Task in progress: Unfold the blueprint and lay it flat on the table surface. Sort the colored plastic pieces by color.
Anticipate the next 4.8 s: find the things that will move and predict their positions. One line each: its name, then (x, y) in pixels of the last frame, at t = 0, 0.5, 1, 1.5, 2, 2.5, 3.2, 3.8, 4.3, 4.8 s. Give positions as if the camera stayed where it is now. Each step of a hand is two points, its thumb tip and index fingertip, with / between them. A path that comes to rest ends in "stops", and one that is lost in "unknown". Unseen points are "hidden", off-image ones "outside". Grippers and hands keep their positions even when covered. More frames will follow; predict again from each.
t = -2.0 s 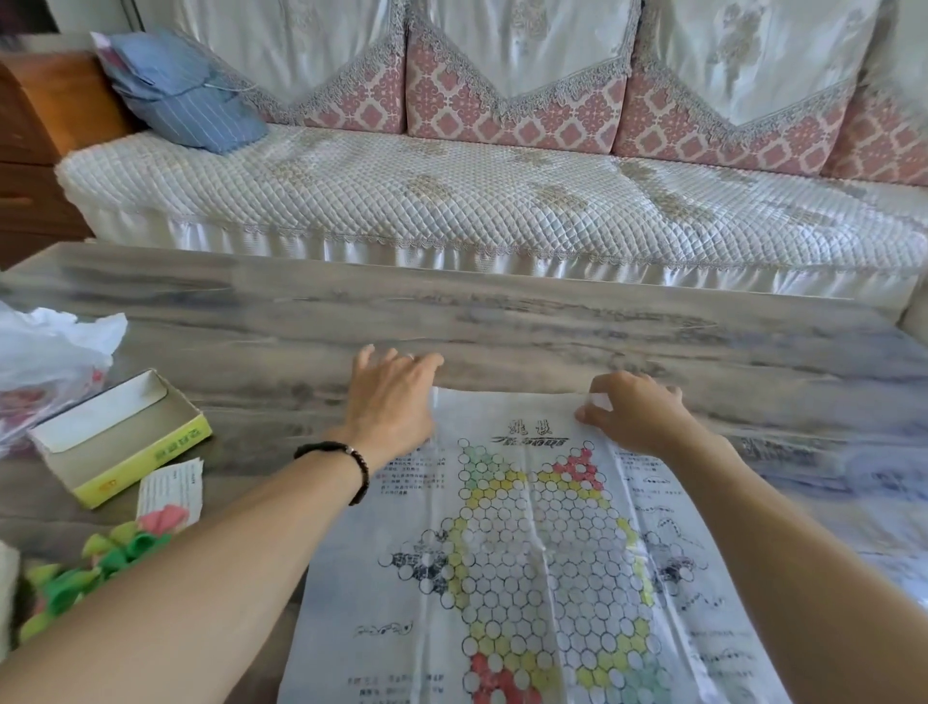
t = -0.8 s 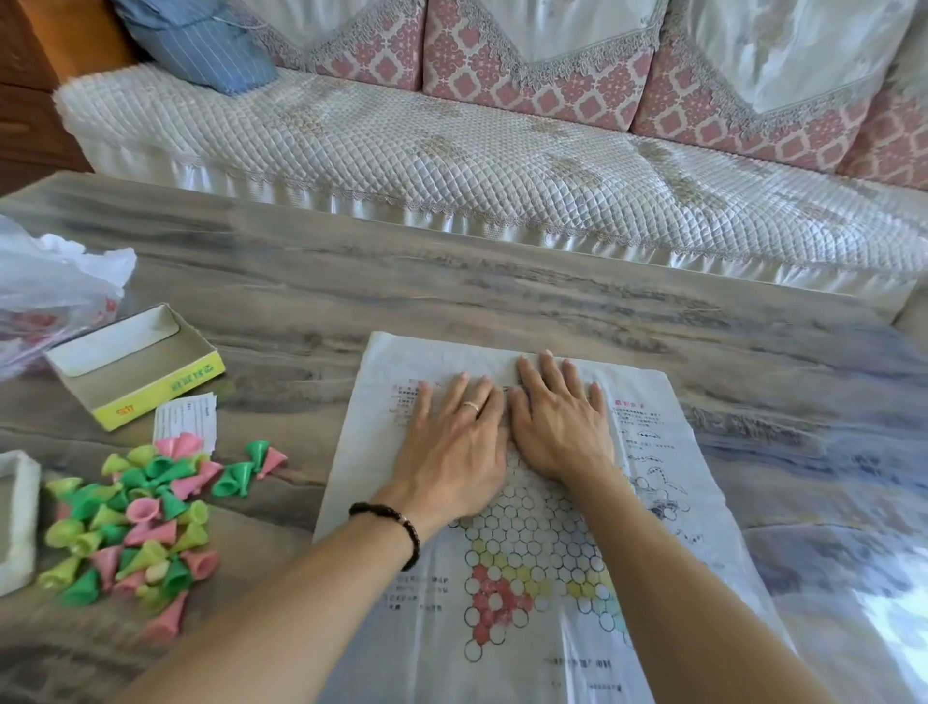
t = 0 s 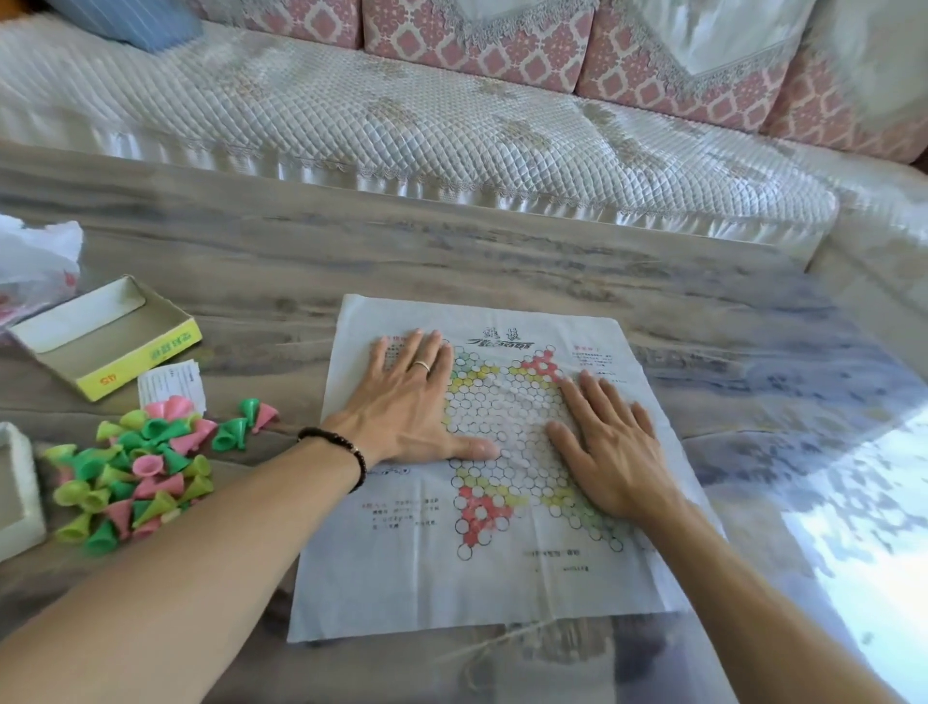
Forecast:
pink plastic cone pieces: hidden hidden hidden hidden (102, 499) (135, 477) (133, 551) outside outside outside
pink plastic cone piece: (189, 557) (189, 557) (189, 557) (189, 557) (189, 557) (233, 538) (209, 563) (21, 656) outside outside
left hand: (496, 449)/(447, 337) (537, 480)/(521, 404) (506, 552)/(476, 429) (495, 547)/(459, 435) (102, 610)/(96, 517) (117, 540)/(139, 483) (153, 551)/(171, 497) outside outside outside
right hand: (553, 419)/(567, 371) (565, 423)/(581, 375) (518, 493)/(533, 433) (558, 516)/(582, 452) (206, 581)/(247, 483) (231, 553)/(234, 533) (201, 573)/(208, 555) (7, 662)/(6, 648) outside outside

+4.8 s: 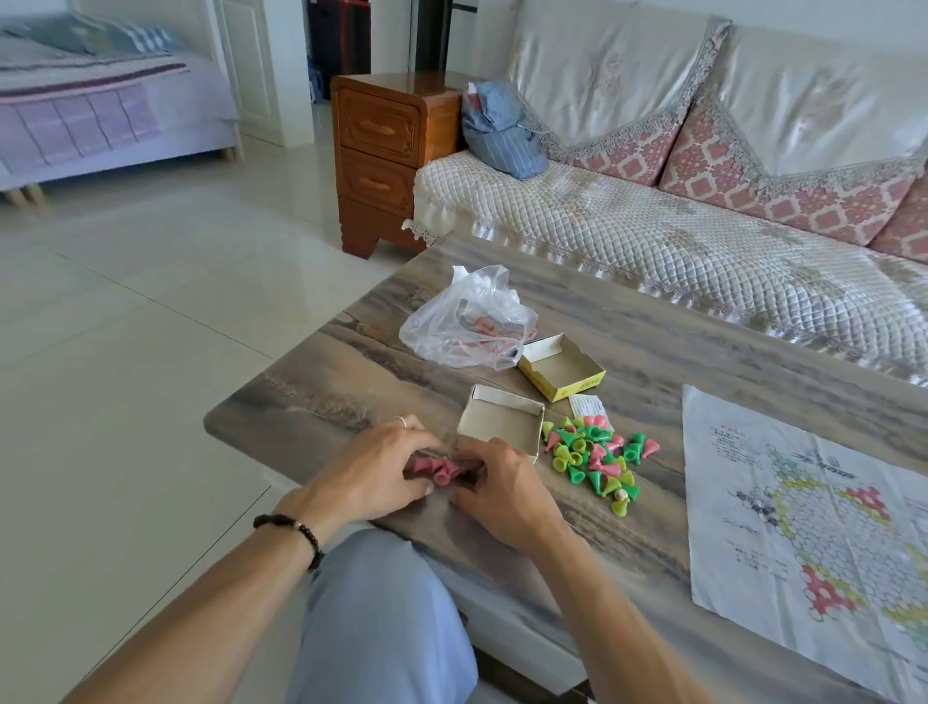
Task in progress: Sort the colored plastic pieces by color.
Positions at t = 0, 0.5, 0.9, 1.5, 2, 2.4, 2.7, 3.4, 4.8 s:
pink plastic cone pieces: hidden hidden (598, 458) (589, 455) (629, 471) (630, 479) (631, 476) (593, 440) (466, 484)
pink plastic cone pieces: hidden hidden hidden hidden (598, 439) (608, 449) (607, 447) (555, 437) (433, 473)
left hand: (439, 478)/(448, 440) (563, 454)/(579, 426) (567, 426)/(596, 408) (555, 433)/(576, 418) (585, 433)/(613, 433) (578, 436)/(592, 449) (586, 446)/(595, 455) (561, 446)/(563, 449) (445, 482)/(446, 451)
right hand: (459, 488)/(450, 464) (618, 470)/(614, 453) (600, 454)/(591, 439) (600, 452)/(593, 454) (642, 472)/(623, 466) (627, 480)/(619, 471) (631, 476)/(621, 473) (590, 451)/(595, 447) (475, 492)/(476, 467)

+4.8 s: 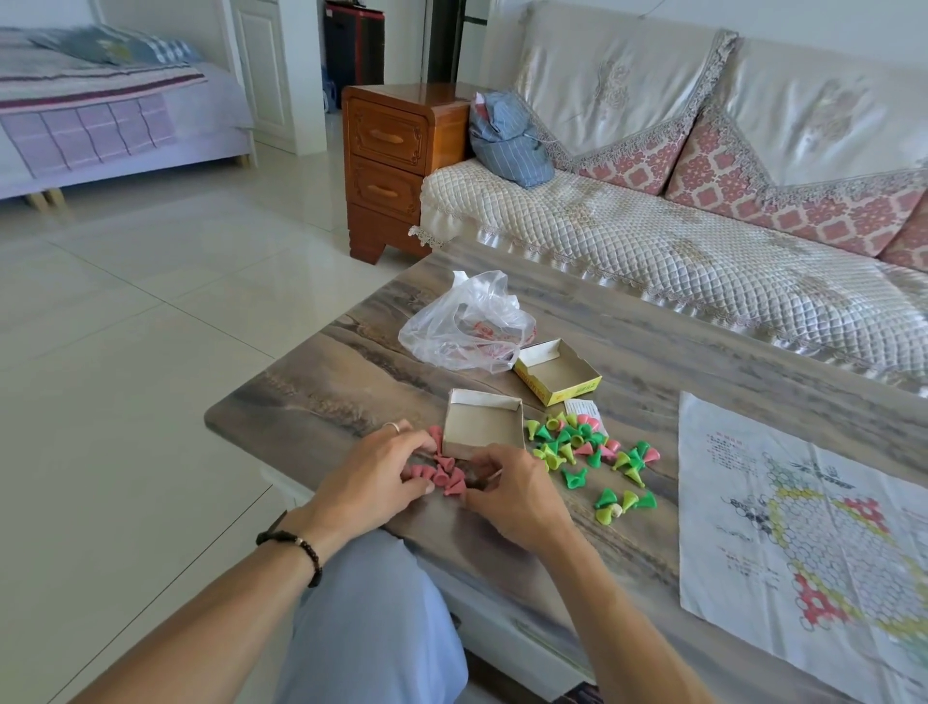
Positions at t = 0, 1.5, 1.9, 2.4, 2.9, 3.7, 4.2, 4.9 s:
pink plastic cone pieces: (587, 422) (599, 404) (605, 412) (508, 408) (405, 445) (425, 458) hidden hidden
pink plastic cone piece: (610, 450) (626, 446) (628, 442) (558, 435) (473, 475) (469, 479) hidden hidden
pink plastic cone piece: (651, 454) (651, 454) (651, 454) (651, 454) (651, 454) (651, 454) (659, 459) (670, 466)
left hand: (436, 481)/(438, 450) (600, 408)/(606, 399) (609, 407)/(603, 416) (511, 417)/(529, 401) (411, 455)/(419, 423) (453, 474)/(449, 424) (569, 438)/(568, 413) (558, 410)/(573, 414)
right hand: (466, 491)/(467, 467) (625, 451)/(612, 449) (627, 449)/(617, 445) (553, 436)/(549, 442) (479, 476)/(465, 465) (473, 491)/(468, 446) (628, 463)/(617, 458) (675, 459)/(668, 461)

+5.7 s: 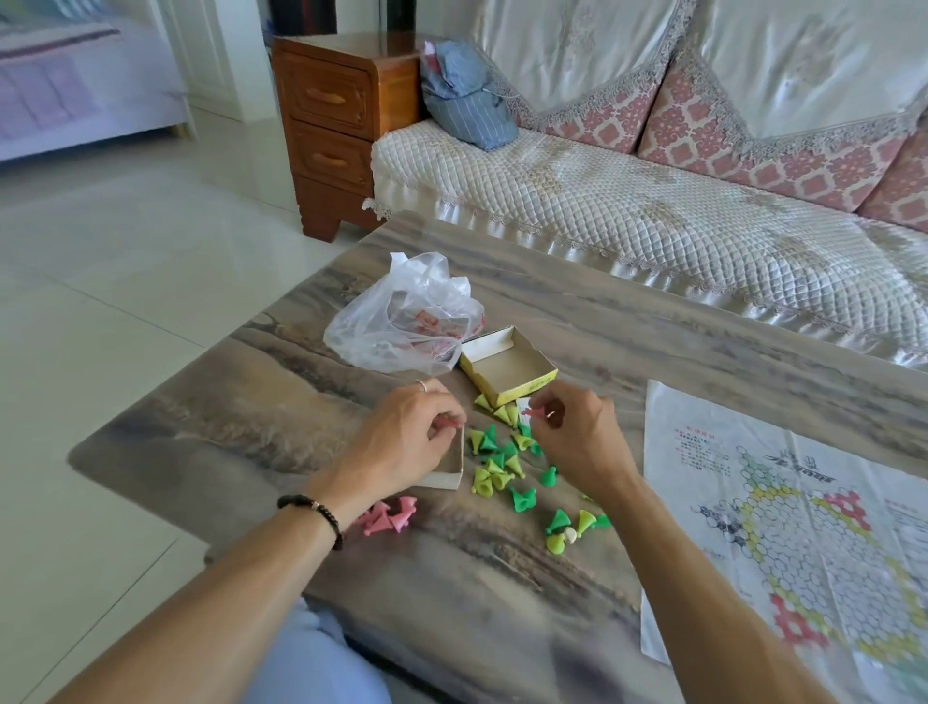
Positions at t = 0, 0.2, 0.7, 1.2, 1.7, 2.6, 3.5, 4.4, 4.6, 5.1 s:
pink plastic cone piece: (447, 421) (390, 454) (354, 533) (361, 526) hidden hidden hidden hidden hidden hidden
pink plastic cone piece: (539, 414) (454, 472) (423, 526) (413, 525) hidden hidden hidden hidden hidden hidden
pink plastic cone piece: (532, 412) (451, 472) (411, 520) (404, 520) hidden hidden hidden hidden hidden hidden
green plastic cone pieces: hidden hidden hidden hidden (526, 512) (554, 527) (510, 549) (547, 586) (551, 594) (545, 598)
green plastic cone pieces: hidden hidden (600, 534) (600, 534) (607, 537) (618, 542) (560, 546) (579, 599) stops
left hand: (451, 424)/(464, 423) (402, 459)/(415, 445) (365, 540)/(375, 511) (369, 533)/(375, 500) (504, 527)/(511, 502) (547, 505)/(555, 509) (516, 557)/(518, 543) (563, 603)/(577, 570) (563, 615)/(573, 555) (566, 473)/(577, 438)
right hand: (543, 415)/(531, 411) (462, 478)/(449, 472) (414, 542)/(420, 485) (415, 529)/(414, 491) (587, 543)/(567, 507) (629, 545)/(625, 540) (553, 548)/(552, 533) (584, 617)/(579, 589) (584, 614)/(582, 578) (628, 491)/(619, 462)

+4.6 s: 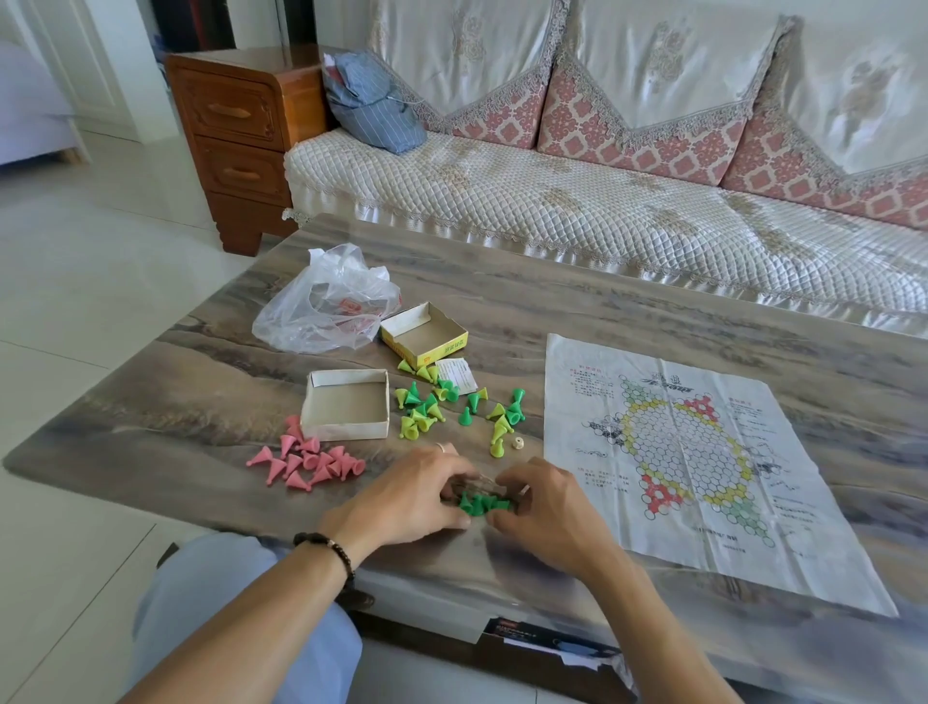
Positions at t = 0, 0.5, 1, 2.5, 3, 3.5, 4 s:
green plastic cone pieces: (513, 414) (513, 414) (512, 415) (508, 504) stops
green plastic cone pieces: (465, 417) (465, 417) (473, 405) (458, 497) hidden hidden hidden
green plastic cone pieces: hidden hidden hidden (412, 395) (412, 395) (416, 389) (405, 374)
left hand: (479, 511)/(485, 467) (476, 408)/(483, 379) (473, 408)/(475, 396) (475, 509)/(481, 466) (462, 449)/(458, 419) (411, 387)/(430, 380) (412, 376)/(418, 374)
right hand: (495, 507)/(493, 483) (529, 415)/(520, 396) (526, 411)/(509, 406) (501, 511)/(493, 491) (498, 447)/(501, 438) (455, 384)/(437, 371) (430, 401)/(411, 399)

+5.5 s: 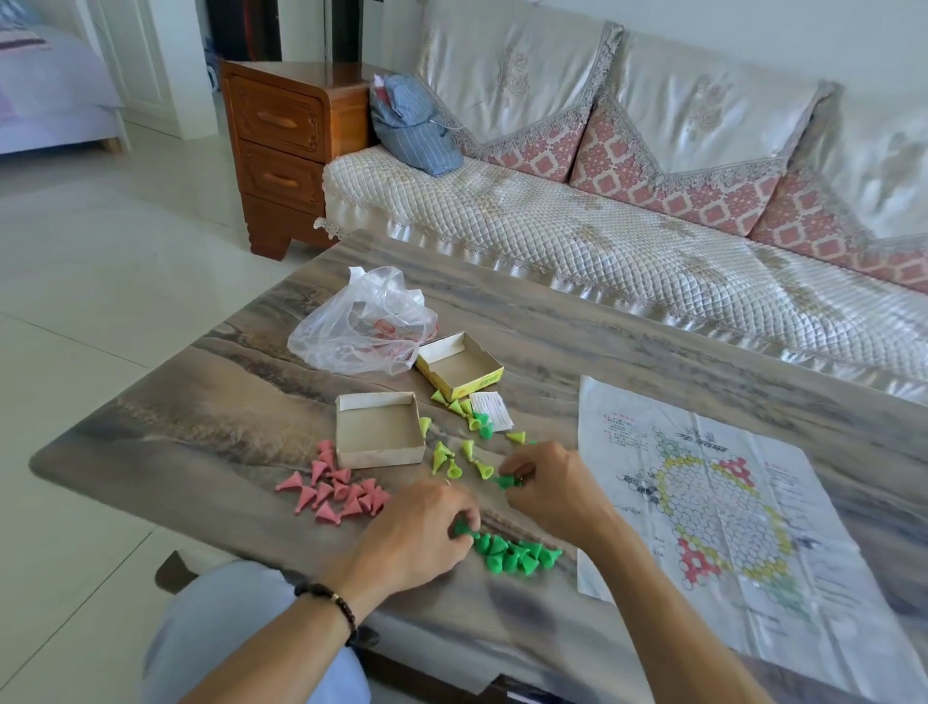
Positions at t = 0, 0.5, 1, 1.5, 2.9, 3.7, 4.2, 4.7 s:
green plastic cone pieces: (464, 528) (478, 541) hidden hidden hidden hidden hidden hidden
green plastic cone pieces: (508, 480) (519, 539) hidden hidden hidden hidden hidden hidden
green plastic cone pieces: (483, 427) (483, 427) (483, 427) (488, 428) (468, 484) (515, 531) hidden hidden
green plastic cone piece: (539, 451) (539, 451) (539, 451) (542, 440) (501, 445) (549, 541) hidden hidden
left hand: (472, 522)/(480, 521) (488, 548)/(501, 503) (498, 479)/(492, 456) (490, 408)/(504, 396) (479, 479)/(493, 470) (527, 529)/(542, 511) (455, 467)/(467, 416) (441, 437)/(455, 443)
right hand: (520, 489)/(499, 473) (544, 535)/(504, 516) (553, 477)/(535, 469) (538, 439)/(529, 438) (505, 446)/(493, 442) (574, 547)/(539, 519) (541, 488)/(540, 458) (503, 477)/(503, 455)

